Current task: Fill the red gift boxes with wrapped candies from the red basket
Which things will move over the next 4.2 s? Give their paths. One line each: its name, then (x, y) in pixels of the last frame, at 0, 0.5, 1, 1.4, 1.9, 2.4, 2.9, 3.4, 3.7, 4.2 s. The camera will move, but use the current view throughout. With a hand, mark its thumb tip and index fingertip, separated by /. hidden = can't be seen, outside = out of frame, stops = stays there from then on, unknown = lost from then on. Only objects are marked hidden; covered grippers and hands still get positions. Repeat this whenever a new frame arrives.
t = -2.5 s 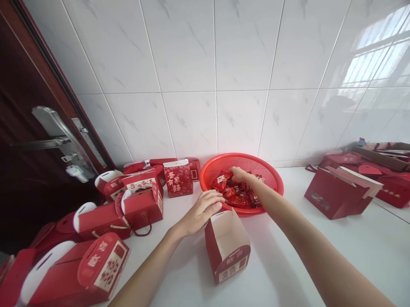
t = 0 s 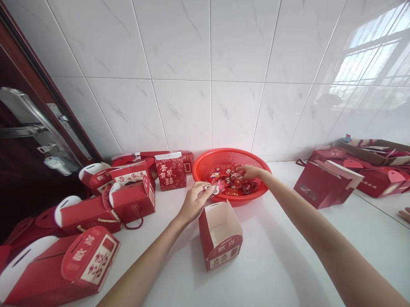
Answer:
red patterned wrapped candy: hidden hidden (229, 170) (228, 164) (213, 164) (212, 183) (213, 180) (218, 178) stops
right hand: (236, 176)/(233, 172) (234, 175)/(234, 173) (226, 165)/(228, 165) (228, 163)/(230, 164) (217, 167)/(215, 161) (220, 188)/(214, 187) (222, 189)/(211, 171) (218, 184)/(219, 181) (221, 175)/(224, 183) (217, 181)/(224, 187)

